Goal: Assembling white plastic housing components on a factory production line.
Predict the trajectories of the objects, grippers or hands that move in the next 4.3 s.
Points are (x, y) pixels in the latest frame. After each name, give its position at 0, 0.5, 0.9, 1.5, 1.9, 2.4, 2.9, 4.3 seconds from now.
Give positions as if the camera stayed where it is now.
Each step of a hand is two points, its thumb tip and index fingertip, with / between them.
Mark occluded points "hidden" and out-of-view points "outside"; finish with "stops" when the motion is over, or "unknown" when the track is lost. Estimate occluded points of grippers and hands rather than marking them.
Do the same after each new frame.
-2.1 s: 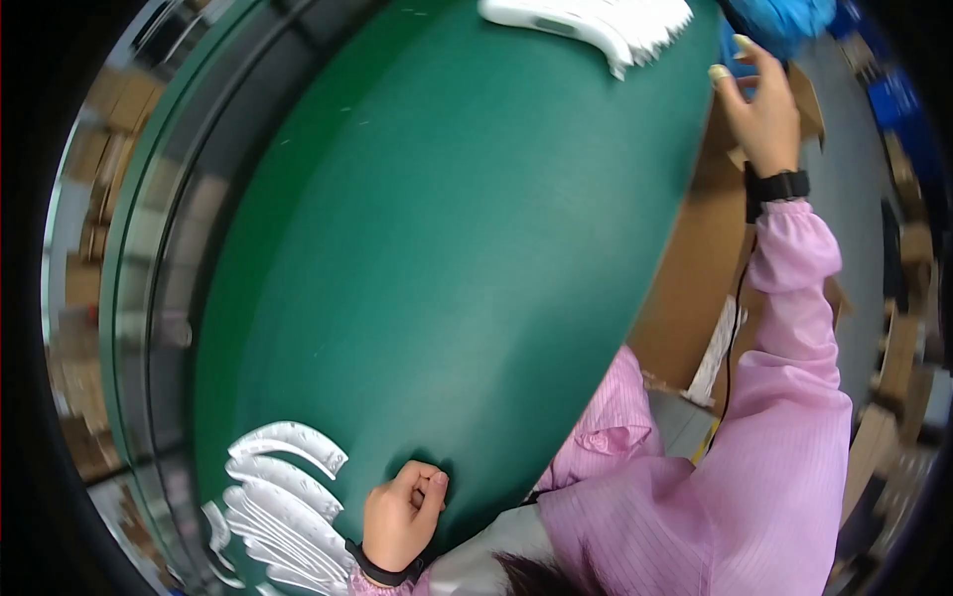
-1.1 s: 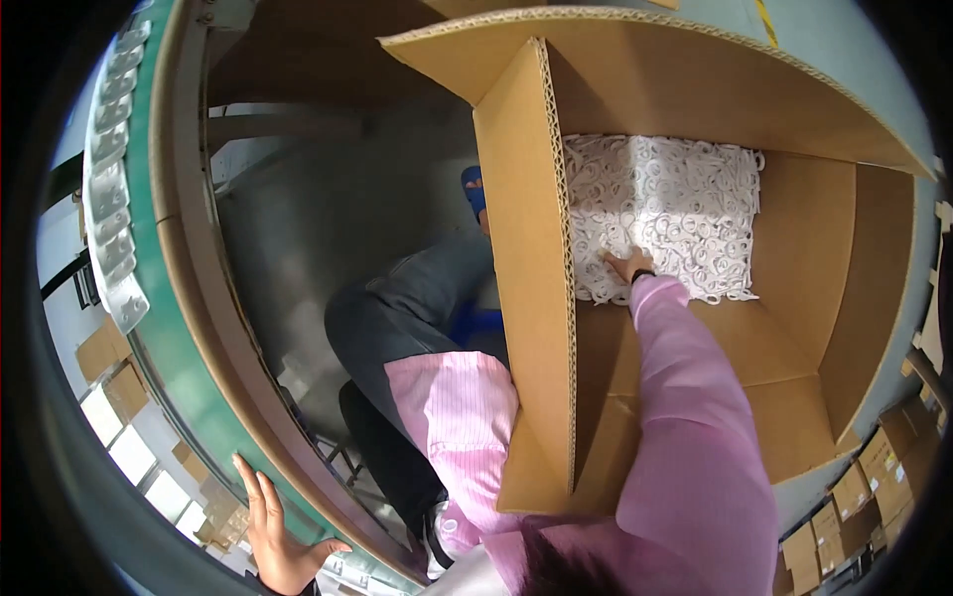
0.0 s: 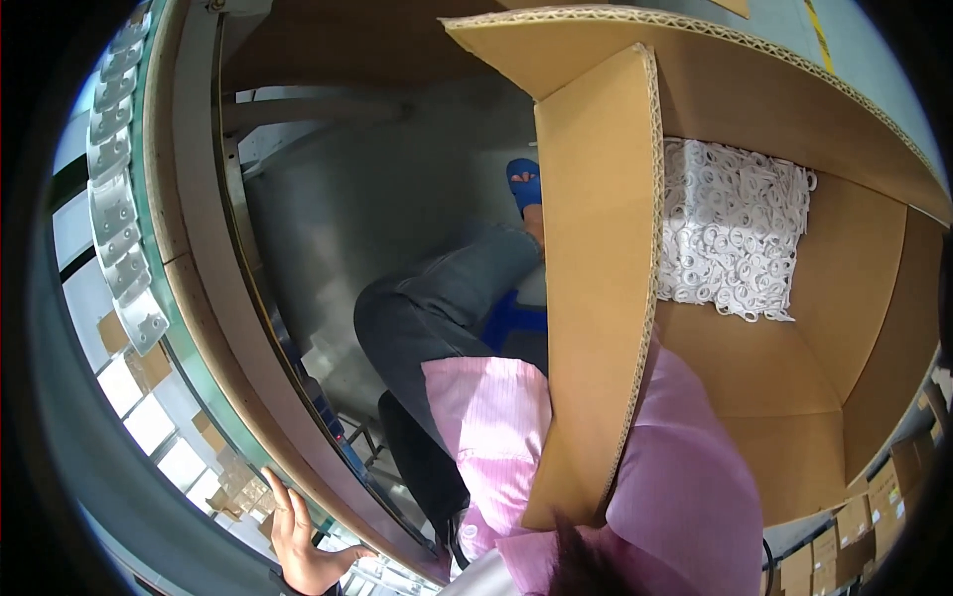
bunch of white plastic ring brackets: hidden hidden hidden hidden (676, 152) (840, 134) (153, 533) (275, 513)
left hand: (374, 557)/(280, 481) (368, 572)/(268, 502) (368, 571)/(271, 499) (373, 568)/(285, 491) (379, 554)/(292, 469) (385, 492)/(312, 455) (413, 520)/(360, 499) (376, 579)/(362, 572)
right hand: (598, 267)/(628, 269) (556, 227)/(565, 217) (546, 189)/(554, 179) (597, 171)/(584, 168) (708, 150)/(678, 104) (900, 143)/(841, 60) unknown

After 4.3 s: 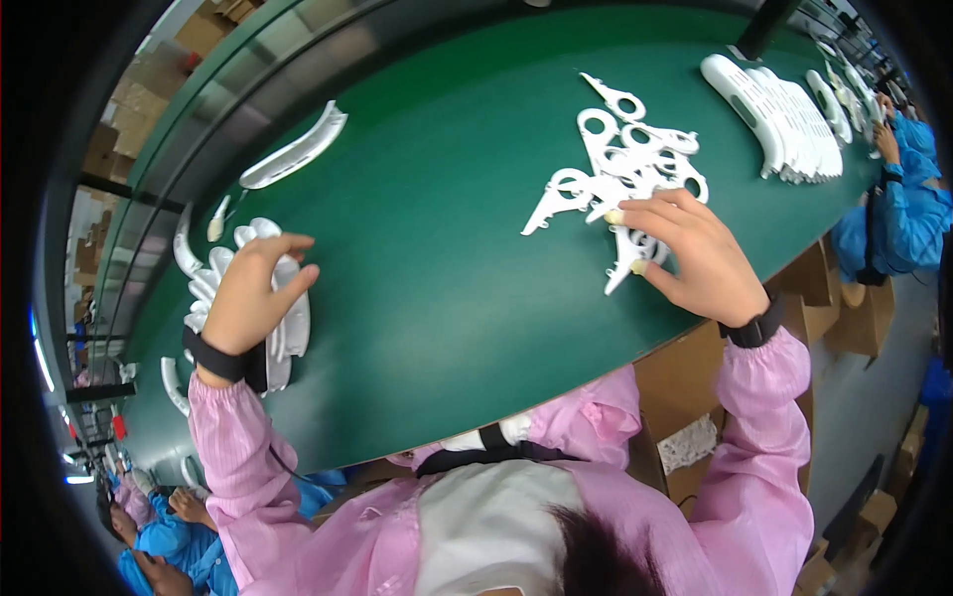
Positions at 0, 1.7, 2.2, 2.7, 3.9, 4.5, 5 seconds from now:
curved white housing shell: (295, 310) (463, 377) (462, 380) (468, 390) (460, 383) (461, 372) (457, 266)
left hand: (313, 274)/(309, 245) (419, 409)/(405, 382) (446, 429)/(421, 335) (452, 445)/(434, 347) (447, 433)/(446, 365) (450, 423)/(447, 358) (445, 413)/(403, 299)
right hand: (658, 265)/(629, 223) (531, 378)/(525, 347) (521, 383)/(510, 348) (527, 388)/(513, 360) (527, 394)/(518, 368) (527, 389)/(510, 367) (487, 355)/(509, 270)

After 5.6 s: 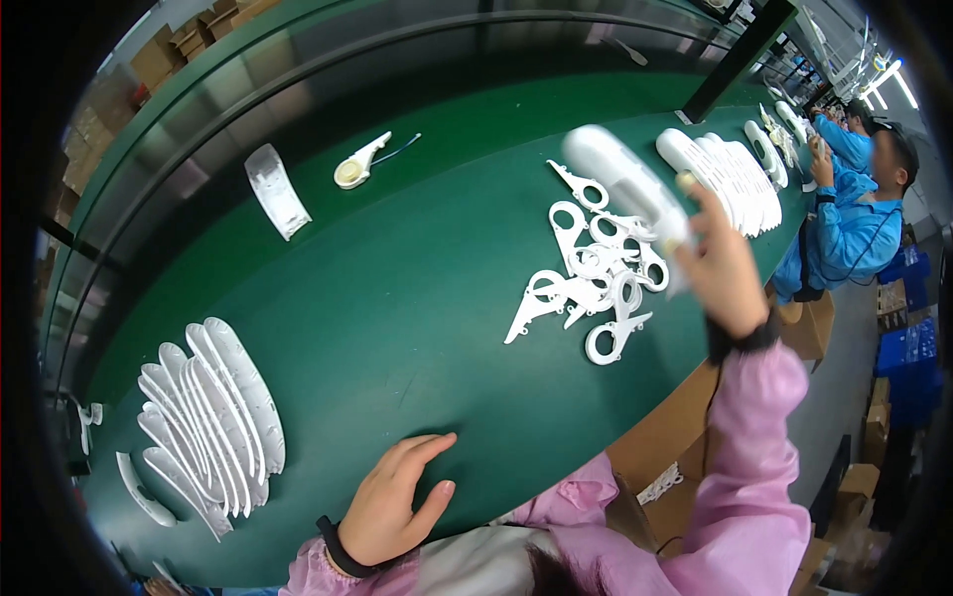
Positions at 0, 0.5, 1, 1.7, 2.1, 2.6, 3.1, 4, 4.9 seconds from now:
curved white housing shell: (637, 191) (684, 179) stops
curved white housing shell: (277, 192) (277, 192) (320, 164) (387, 429) (399, 434) (389, 431) (390, 432) (393, 441) (419, 398)
white plastic ring bracket: hidden hidden (682, 196) (527, 438) (511, 418) (498, 390) (429, 411) (433, 420) hidden
left hand: (450, 490)/(447, 438) (305, 339)/(286, 288) (333, 171)/(321, 188) (309, 465)/(318, 453) (396, 470)/(377, 408) (402, 491)/(361, 409) (411, 500)/(365, 413) (403, 488)/(385, 427) (427, 525)/(407, 439)
right hand: (673, 257)/(684, 193) (656, 249)/(639, 210) (689, 229)/(692, 185) (568, 433)/(517, 386) (544, 454)/(525, 399) (530, 414)/(517, 384) (467, 432)/(446, 416) (466, 448)/(439, 424) (439, 460)/(449, 353)

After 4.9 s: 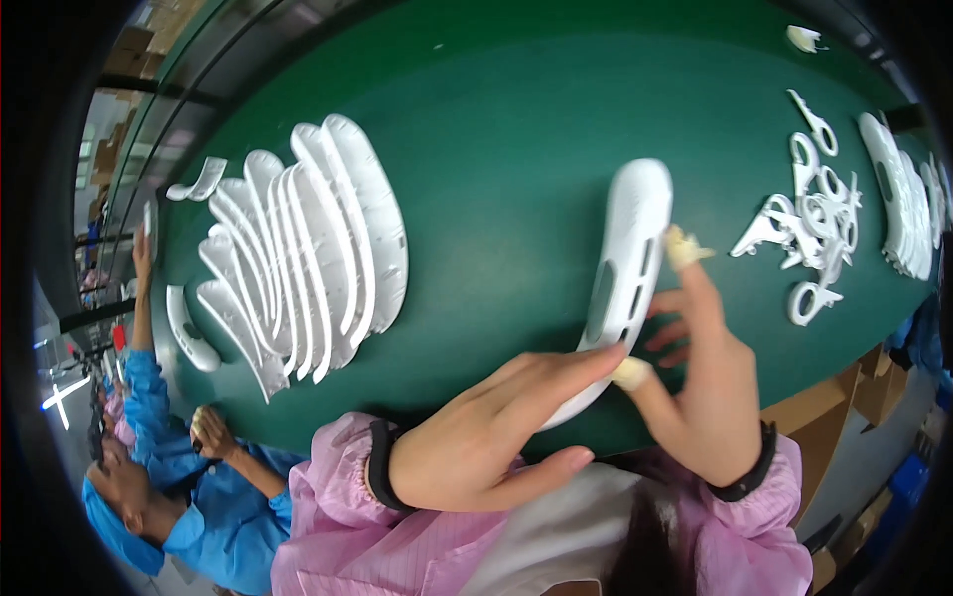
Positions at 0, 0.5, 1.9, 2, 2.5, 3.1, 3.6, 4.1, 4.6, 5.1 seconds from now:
curved white housing shell: (625, 283) (853, 215) (877, 193) stops
curved white housing shell: (375, 216) (375, 216) (565, 294) (565, 294) (565, 294) (565, 294) (572, 310) (568, 306) (573, 304) (564, 296)
white plastic ring bracket: hidden hidden (723, 452) (698, 456) (613, 432) (615, 381) (618, 256) (607, 250) (614, 262) (611, 260)
left hand: (564, 446)/(596, 336) (372, 289)/(339, 240) (610, 459)/(633, 369) (652, 498)/(668, 397) (580, 398)/(570, 402) (585, 411)/(582, 396) (564, 371)/(520, 258) (566, 375)/(541, 245) (538, 361)/(551, 278) (544, 349)/(541, 267)
right hand: (606, 366)/(668, 237) (850, 263)/(897, 195) (745, 476)/(743, 475) (713, 509)/(711, 509) (666, 462)/(650, 467) (657, 396)/(648, 388) (668, 284)/(656, 258) (632, 301)/(632, 255) (640, 304)/(636, 273) (640, 294)/(633, 272)

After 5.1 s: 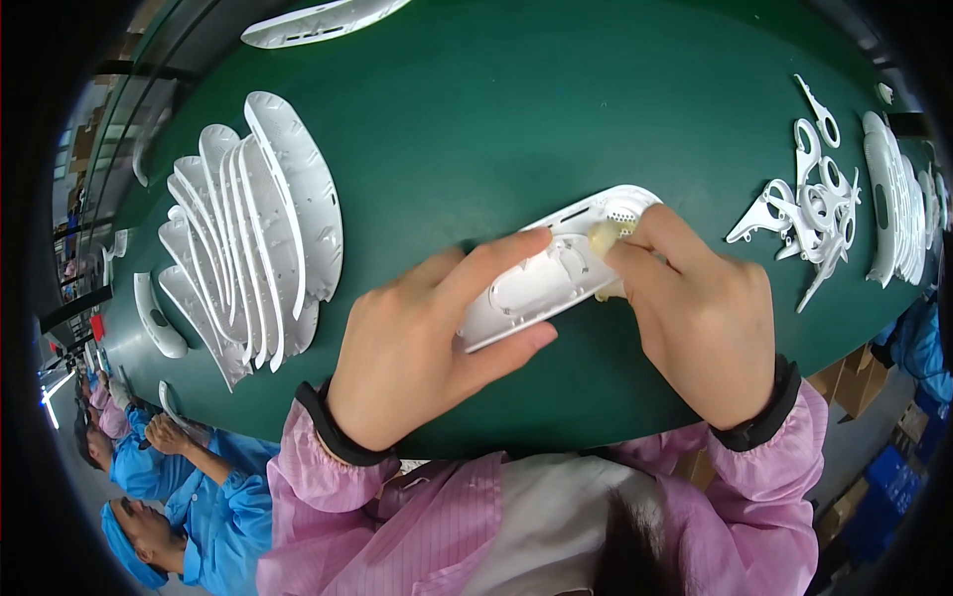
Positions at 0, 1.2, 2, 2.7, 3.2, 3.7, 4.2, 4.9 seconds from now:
curved white housing shell: (543, 276) (544, 248) (880, 199) (877, 194) stops
curved white housing shell: (325, 21) (325, 21) (325, 21) outside (510, 248) (547, 291) (551, 294) (565, 301)
white plastic ring bracket: hidden hidden hidden hidden hidden (762, 219) (731, 243) (704, 275)
left hand: (518, 335)/(518, 243) (520, 318)/(494, 176) (541, 380)/(574, 308) (568, 391)/(591, 342) (500, 355)/(524, 238) (502, 309)/(517, 268) (506, 314)/(513, 268) (515, 316)/(521, 266)
right hand: (630, 279)/(624, 254) (658, 304)/(681, 212) (876, 190)/(901, 146) outside (564, 465)/(524, 347) (775, 266)/(781, 203) (761, 238)/(741, 174) (748, 283)/(732, 258)

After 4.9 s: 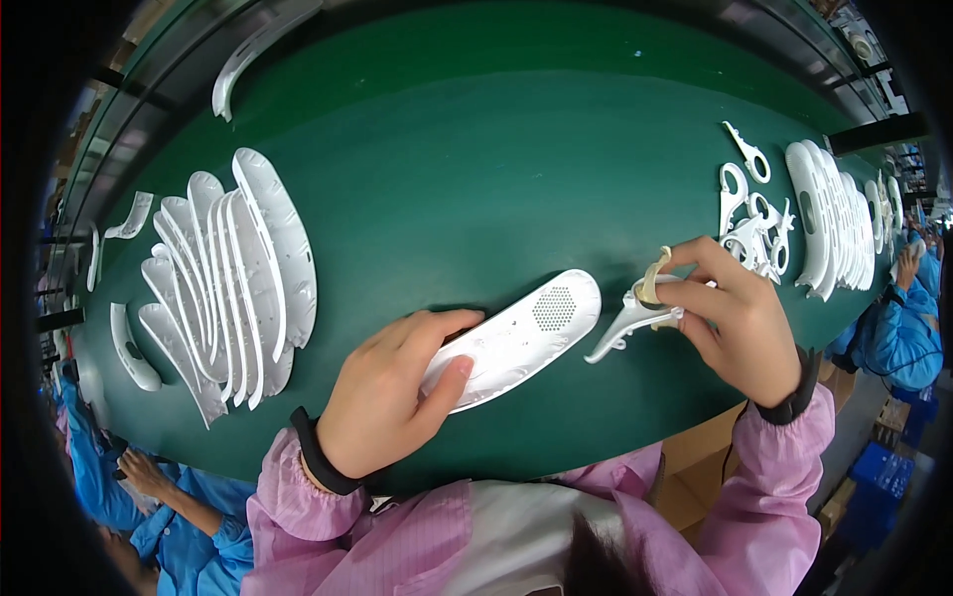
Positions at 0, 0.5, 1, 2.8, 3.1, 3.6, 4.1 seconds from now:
curved white housing shell: (509, 347) (508, 348) (511, 347) (497, 341) (483, 336) (532, 251) (819, 208)
white plastic ring bracket: (633, 316) (598, 315) (615, 292) (551, 300) (542, 295) hidden hidden
left hand: (465, 361)/(469, 319) (463, 364)/(471, 319) (462, 363)/(470, 319) (474, 395)/(485, 314) (476, 383)/(476, 299) (488, 428)/(500, 320) (472, 407)/(503, 358)
right hand: (674, 319)/(655, 298) (633, 322)/(608, 284) (654, 310)/(647, 284) (573, 344)/(535, 313) (557, 347)/(529, 303) (581, 338)/(601, 234) (807, 241)/(836, 205)

